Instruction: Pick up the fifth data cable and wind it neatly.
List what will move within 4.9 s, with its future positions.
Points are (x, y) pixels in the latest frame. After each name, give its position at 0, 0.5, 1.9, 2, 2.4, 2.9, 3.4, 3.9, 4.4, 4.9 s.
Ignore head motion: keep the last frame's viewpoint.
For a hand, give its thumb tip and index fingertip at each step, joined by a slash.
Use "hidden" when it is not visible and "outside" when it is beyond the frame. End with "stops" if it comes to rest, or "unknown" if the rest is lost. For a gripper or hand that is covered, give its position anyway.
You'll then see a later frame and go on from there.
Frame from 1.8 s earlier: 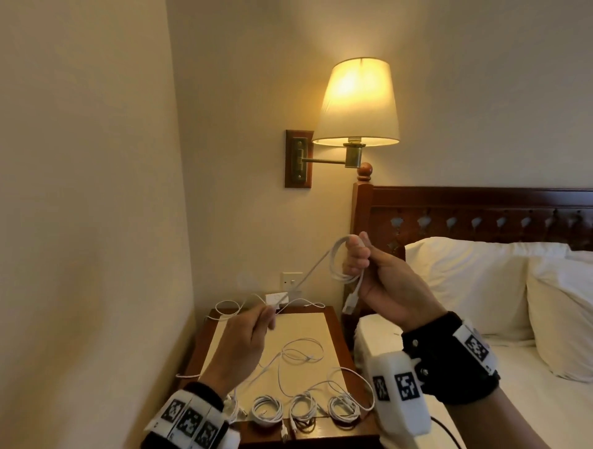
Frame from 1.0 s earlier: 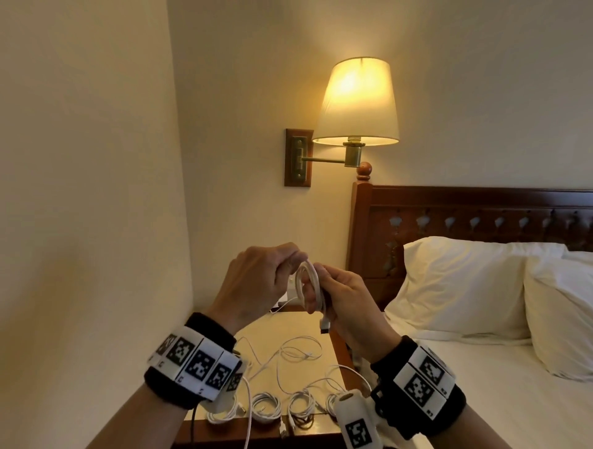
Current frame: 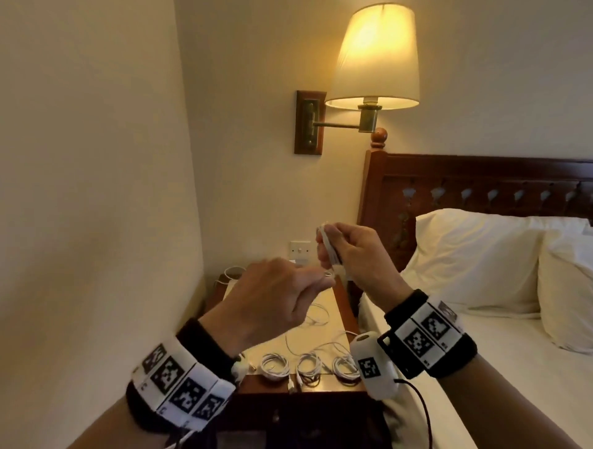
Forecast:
white data cable: (330, 252) (311, 253) (305, 234) (304, 235) (308, 237) (284, 209) (285, 232) (298, 241) (306, 240) (346, 231)
left hand: (330, 281)/(317, 295) (312, 227)/(319, 231) (297, 212)/(307, 237) (295, 210)/(297, 241) (298, 212)/(289, 242) (273, 177)/(269, 202) (277, 200)/(272, 227) (288, 209)/(290, 240) (295, 216)/(298, 247) (250, 265)/(254, 275)
right hand: (329, 223)/(316, 242) (320, 230)/(303, 251) (319, 223)/(315, 222) (317, 226)/(316, 224) (307, 235)/(325, 239) (297, 233)/(298, 205) (319, 263)/(301, 235) (315, 249)/(295, 245) (328, 225)/(314, 234) (375, 218)/(366, 226)

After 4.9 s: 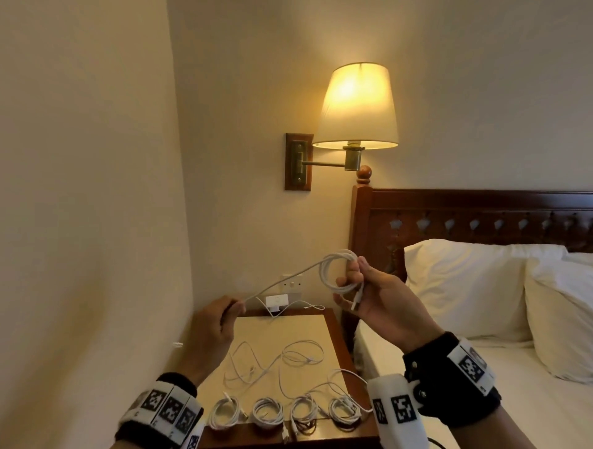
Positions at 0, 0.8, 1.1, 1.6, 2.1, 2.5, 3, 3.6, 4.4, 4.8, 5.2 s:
white data cable: (335, 270) (308, 302) (324, 288) (355, 269) (307, 299) (298, 312) (321, 287) (304, 291) (322, 276) (313, 280) (311, 284)
left hand: (242, 307)/(246, 316) (300, 272)/(298, 283) (282, 279)/(282, 297) (263, 342)/(253, 359) (284, 264)/(282, 285) (256, 255)/(258, 275) (267, 311)/(276, 316) (292, 286)/(304, 292) (243, 283)/(254, 301) (283, 327)/(293, 333) (291, 297)/(302, 292)
right hand: (363, 259)/(354, 267) (328, 282)/(313, 300) (347, 268)/(339, 279) (379, 254)/(366, 266) (328, 283)/(312, 302) (316, 287)/(303, 304) (340, 269)/(334, 277) (321, 272)/(314, 280) (341, 254)/(334, 268) (331, 256)/(323, 272) (326, 259)/(318, 278)

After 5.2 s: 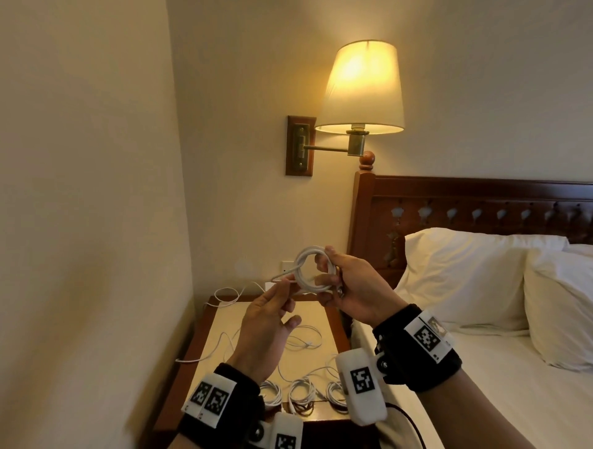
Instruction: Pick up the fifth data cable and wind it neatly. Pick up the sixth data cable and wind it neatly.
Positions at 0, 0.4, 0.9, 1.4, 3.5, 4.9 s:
white data cable: (312, 269) (307, 271) (307, 262) (304, 258) hidden (185, 401)
left hand: (291, 281)/(303, 276) (306, 277)/(320, 280) (316, 293)/(320, 311) (327, 316)/(318, 320) unknown
right hand: (328, 244)/(319, 263) (320, 249)/(309, 267) (325, 236)/(314, 253) (315, 229)/(307, 245) unknown

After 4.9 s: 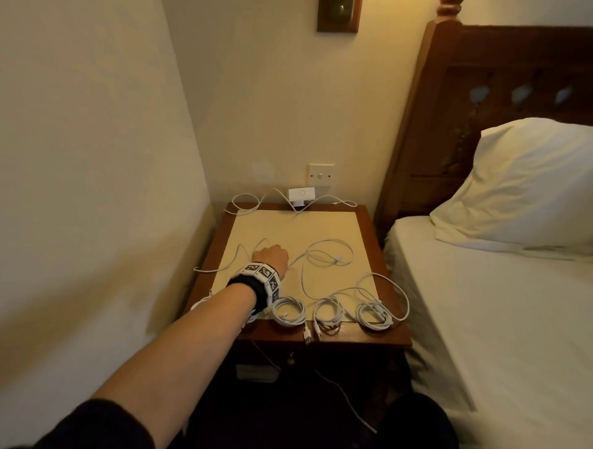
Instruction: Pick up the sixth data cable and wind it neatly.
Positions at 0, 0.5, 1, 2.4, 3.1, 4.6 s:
white data cable: hidden hidden hidden (321, 160) (365, 171) (259, 183)

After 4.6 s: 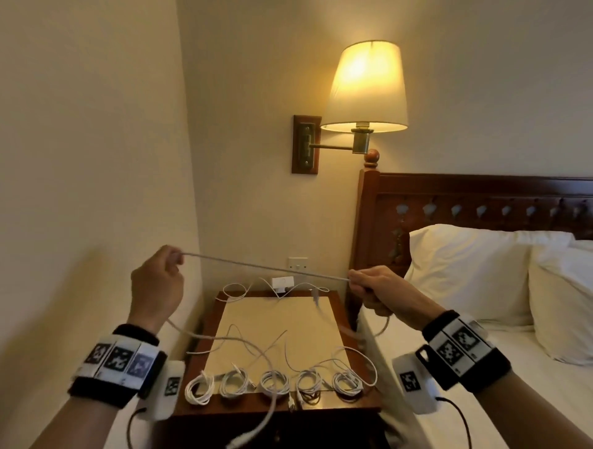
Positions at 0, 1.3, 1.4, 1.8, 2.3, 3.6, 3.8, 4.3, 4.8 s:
white data cable: (264, 267) (315, 246) (318, 244) (342, 271) (317, 274) (314, 276) (314, 278) (341, 259) (317, 272)
left hand: (173, 261)/(187, 266) (263, 280)/(262, 286) (260, 285)/(264, 299) (343, 264)/(338, 284) (308, 228)/(303, 247) (307, 245)/(304, 259) (305, 246)/(301, 265) (308, 313)/(294, 329) (310, 246)/(305, 257)
right hand: (347, 266)/(359, 291) (381, 226)/(376, 235) (385, 222)/(377, 231) (337, 240)/(321, 258) (328, 249)/(310, 265) (322, 251)/(306, 272) (328, 250)/(317, 269) (351, 231)/(337, 246) (323, 246)/(307, 267)

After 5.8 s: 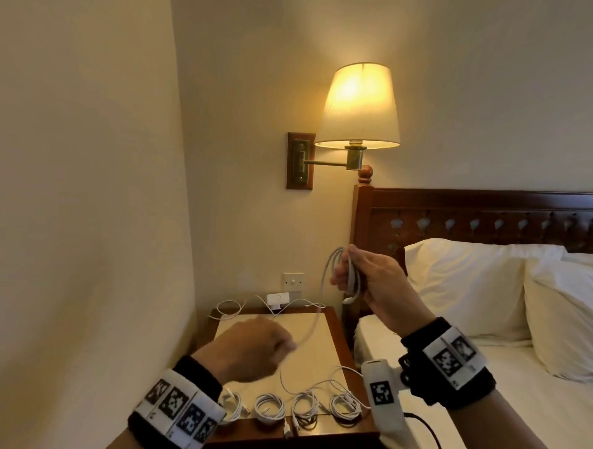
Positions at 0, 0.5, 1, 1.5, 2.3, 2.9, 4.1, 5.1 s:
white data cable: (340, 275) (314, 293) (312, 294) (296, 287) (299, 298) (289, 300) (292, 290) (306, 271)
left hand: (297, 336)/(282, 359) (301, 260)/(307, 255) (302, 267)/(306, 288) (287, 255)/(284, 284) (288, 270)/(290, 304) (273, 266)/(273, 299) (279, 290)/(293, 293) (286, 311)/(298, 326)
right hand: (352, 247)/(336, 264) (315, 268)/(302, 292) (319, 259)/(313, 278) (317, 286)/(311, 293) (302, 293)/(314, 291) (301, 330)/(306, 301) (313, 284)/(301, 299) (320, 248)/(308, 259)

